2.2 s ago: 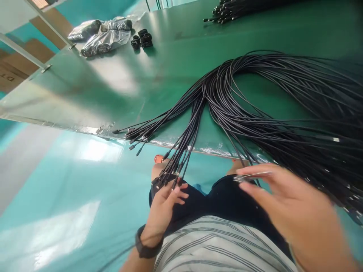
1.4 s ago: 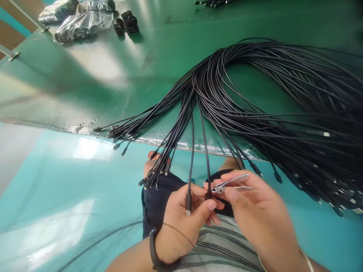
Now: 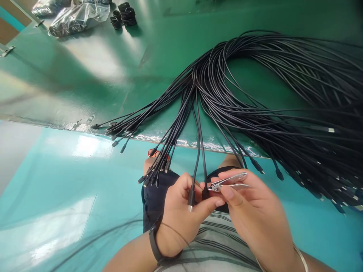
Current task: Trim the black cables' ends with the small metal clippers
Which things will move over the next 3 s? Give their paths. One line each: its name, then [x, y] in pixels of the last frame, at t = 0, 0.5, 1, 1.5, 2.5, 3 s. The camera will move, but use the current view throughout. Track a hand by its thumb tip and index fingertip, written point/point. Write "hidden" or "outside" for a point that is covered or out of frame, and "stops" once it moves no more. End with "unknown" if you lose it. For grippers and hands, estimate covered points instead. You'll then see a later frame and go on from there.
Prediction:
small metal nail clippers: [226, 182] [226, 181] [226, 177] [281, 153] [220, 179] [222, 178]
left hand: [221, 196]/[196, 199] [224, 196]/[198, 199] [234, 208]/[204, 198] [194, 185]/[219, 188] [211, 192]/[216, 205] [216, 191]/[214, 202]
right hand: [222, 184]/[220, 179] [221, 178]/[219, 176] [228, 174]/[224, 174] [265, 158]/[267, 155] [215, 180]/[214, 179] [221, 179]/[219, 174]

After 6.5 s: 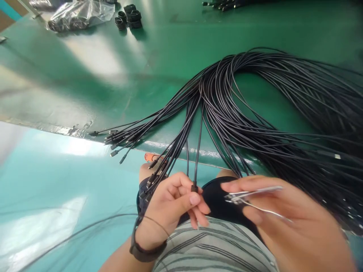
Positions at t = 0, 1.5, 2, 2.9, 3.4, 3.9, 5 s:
small metal nail clippers: [252, 197] [226, 178] [228, 176] [226, 176] [248, 181] [245, 192] [217, 166]
black USB cable: [197, 157] [203, 157] [205, 157] [206, 156] hidden hidden hidden
left hand: [199, 192]/[193, 195] [216, 194]/[200, 199] [215, 194]/[205, 200] [208, 189]/[219, 204] [203, 203]/[193, 223] [197, 181]/[199, 181] [206, 181]/[206, 183]
right hand: [236, 199]/[239, 187] [218, 177]/[218, 173] [222, 173]/[221, 171] [218, 172]/[218, 174] [237, 188]/[237, 183] [224, 188]/[225, 183] [213, 166]/[212, 165]

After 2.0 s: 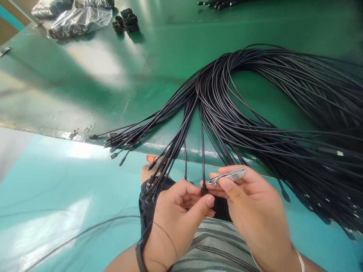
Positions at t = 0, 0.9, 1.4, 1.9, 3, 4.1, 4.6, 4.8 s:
small metal nail clippers: [226, 177] [223, 176] [247, 182] [243, 193] [214, 167] [212, 168] [216, 168] [217, 181]
black USB cable: [185, 159] [185, 159] [185, 159] [188, 160] [189, 155] [190, 155] [194, 156] [205, 153]
left hand: [213, 195]/[203, 201] [206, 190]/[217, 206] [202, 204]/[193, 224] [196, 182]/[198, 182] [204, 182]/[204, 184] [203, 183]/[194, 188] [207, 185]/[200, 192] [218, 194]/[214, 203]
right hand: [219, 174]/[219, 171] [216, 172]/[216, 174] [236, 189]/[236, 183] [221, 189]/[222, 184] [210, 167]/[210, 165] [208, 167]/[206, 165] [211, 169]/[210, 168] [212, 180]/[209, 182]

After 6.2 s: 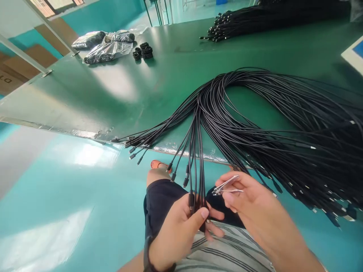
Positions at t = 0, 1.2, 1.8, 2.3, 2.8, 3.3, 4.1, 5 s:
small metal nail clippers: [226, 187] [233, 191] [228, 188] [233, 192] [236, 192] [235, 191] [234, 191] [236, 197]
small bunch of black USB cables: [197, 178] [202, 177] [202, 180] [204, 180] [204, 181] [203, 180] [203, 180] [209, 184]
left hand: [210, 205]/[209, 210] [222, 203]/[216, 203] [219, 202]/[221, 205] [221, 204]/[225, 205] [223, 203]/[220, 206] [223, 203]/[217, 207] [223, 203]/[212, 209] [220, 210]/[216, 220]
right hand: [222, 188]/[223, 181] [229, 185]/[228, 185] [226, 185]/[225, 185] [233, 189]/[230, 189] [234, 190]/[232, 189] [231, 186]/[229, 189] [230, 186]/[229, 187] unknown

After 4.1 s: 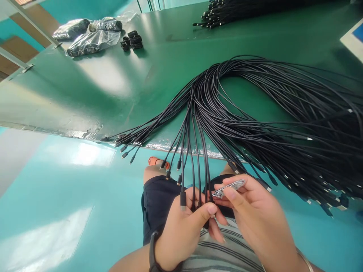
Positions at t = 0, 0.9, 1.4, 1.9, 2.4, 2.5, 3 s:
small metal nail clippers: [228, 189] [230, 195] [231, 198] [228, 196] [233, 197] [228, 197] [224, 197]
small bunch of black USB cables: [197, 178] [204, 182] [198, 184] [197, 181] [200, 182] [195, 182] [194, 182]
left hand: [217, 201]/[207, 207] [214, 208]/[211, 217] [221, 217]/[209, 213] [219, 212]/[209, 212] [220, 223]/[215, 217] [224, 215]/[207, 212] [222, 209]/[202, 210]

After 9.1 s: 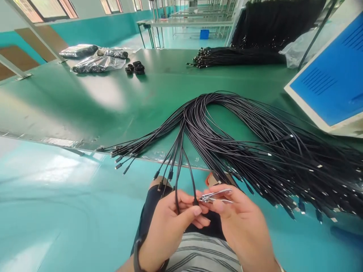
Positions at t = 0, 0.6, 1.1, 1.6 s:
small metal nail clippers: [215, 196] [216, 198] [216, 201] [222, 192]
small bunch of black USB cables: [184, 180] [186, 184] [188, 185] [193, 188]
left hand: [205, 206]/[193, 208] [208, 211]/[195, 215] [211, 209]/[193, 216] [209, 214]/[210, 217]
right hand: [214, 198]/[211, 193] [216, 199]/[210, 193] [212, 201]/[209, 199] [219, 191]/[217, 188]

